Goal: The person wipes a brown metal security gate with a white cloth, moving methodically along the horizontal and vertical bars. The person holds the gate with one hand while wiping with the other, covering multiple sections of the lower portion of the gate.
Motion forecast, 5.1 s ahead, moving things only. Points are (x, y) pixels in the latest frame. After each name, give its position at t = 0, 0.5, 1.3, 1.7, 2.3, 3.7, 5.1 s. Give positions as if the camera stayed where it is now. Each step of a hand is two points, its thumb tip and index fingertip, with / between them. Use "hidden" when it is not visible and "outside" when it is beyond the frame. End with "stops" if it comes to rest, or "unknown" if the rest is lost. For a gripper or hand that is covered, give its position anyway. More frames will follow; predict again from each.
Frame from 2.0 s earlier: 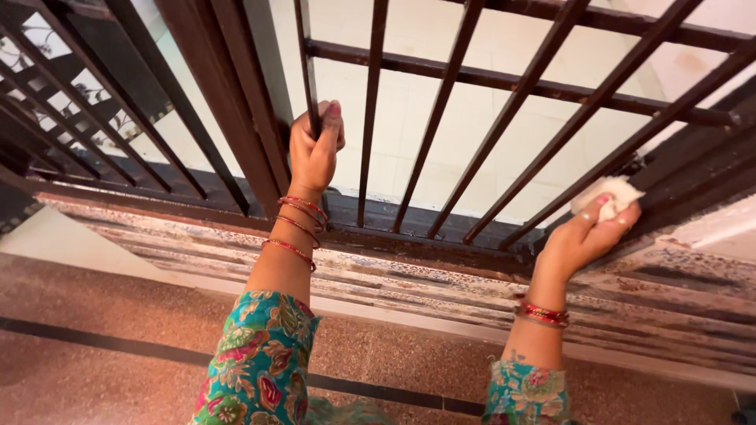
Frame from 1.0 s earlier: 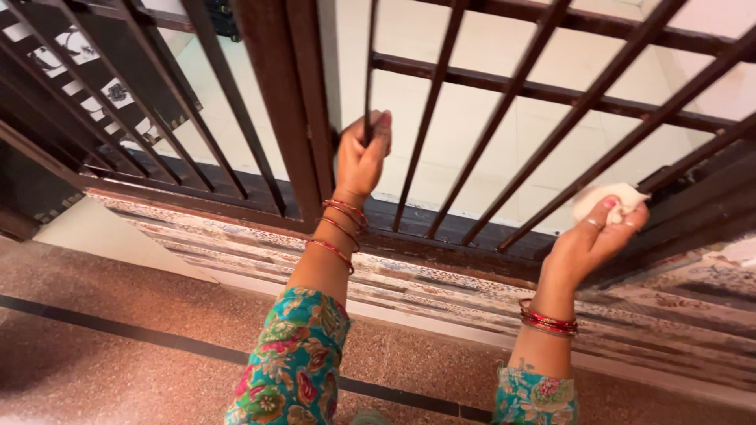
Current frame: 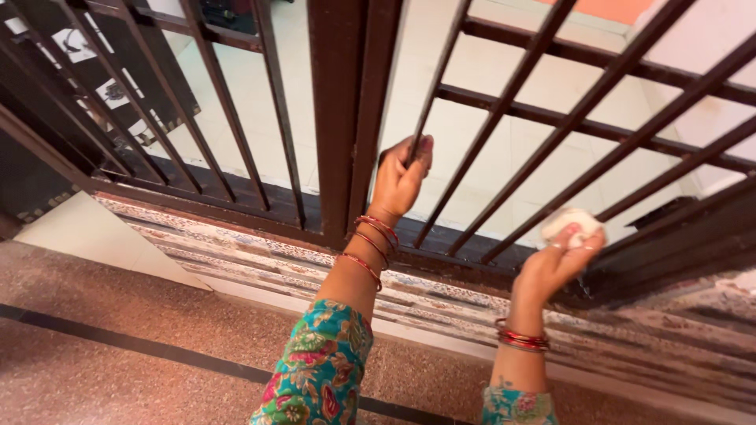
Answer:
white cloth: (571, 226) (553, 253) (568, 211) (524, 243) (495, 230) hidden (491, 300)
left hand: (429, 140)/(423, 167) (442, 143)/(435, 171) (460, 147)/(452, 173) (453, 146)/(445, 172) (465, 148)/(458, 171) (507, 167)/(504, 172) (405, 148)/(399, 177)
right hand: (571, 229)/(593, 219) (554, 251)/(569, 245) (570, 210)/(582, 203) (525, 239)/(534, 232) (492, 239)/(502, 220) (427, 275)/(441, 257) (488, 305)/(495, 290)

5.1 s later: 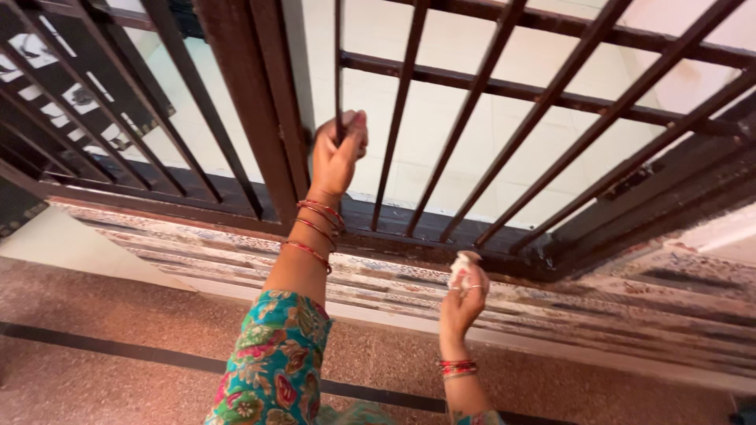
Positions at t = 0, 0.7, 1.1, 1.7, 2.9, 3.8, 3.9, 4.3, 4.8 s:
white cloth: (464, 267) (393, 201) (404, 219) (437, 199) (472, 205) (502, 201) (494, 208) (481, 238) (525, 211)
left hand: (362, 117)/(360, 147) (389, 116)/(385, 146) (399, 119)/(393, 148) (396, 119)/(392, 147) (388, 117)/(383, 146) (358, 106)/(360, 136) (356, 106)/(358, 137) (348, 103)/(350, 136) (352, 111)/(345, 139)
right hand: (461, 272)/(467, 257) (394, 210)/(389, 194) (406, 228)/(398, 214) (425, 213)/(425, 197) (462, 223)/(466, 206) (492, 214)/(495, 195) (484, 223)/(487, 206) (481, 250)/(484, 239) (519, 223)/(523, 209)

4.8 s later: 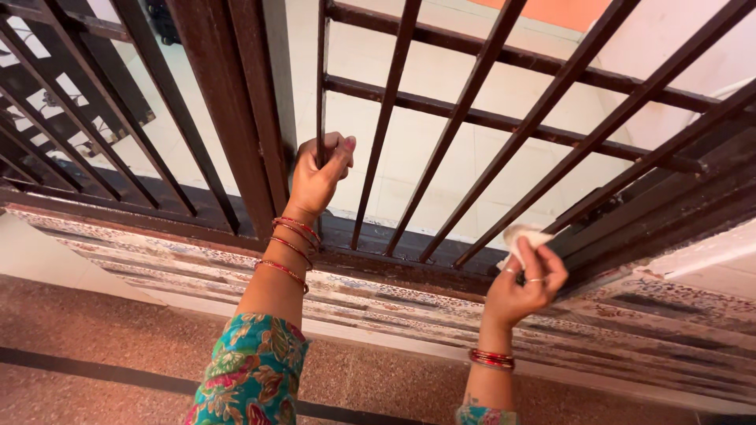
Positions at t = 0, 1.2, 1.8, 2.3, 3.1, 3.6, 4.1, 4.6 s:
white cloth: (524, 241) (512, 285) (425, 265) (445, 263) (476, 259) (401, 260) (428, 264) (456, 267)
left hand: (353, 139)/(345, 167) (341, 135)/(336, 163) (405, 151)/(400, 180) (417, 154)/(411, 182) (321, 132)/(329, 164) (386, 150)/(386, 175) (492, 176)/(485, 187) (400, 235)/(386, 211)
right hand: (518, 253)/(523, 239) (517, 285)/(529, 275) (404, 270)/(408, 250) (375, 268)/(381, 245) (454, 269)/(473, 254) (392, 267)/(404, 245) (408, 274)/(414, 254) (456, 280)/(458, 266)

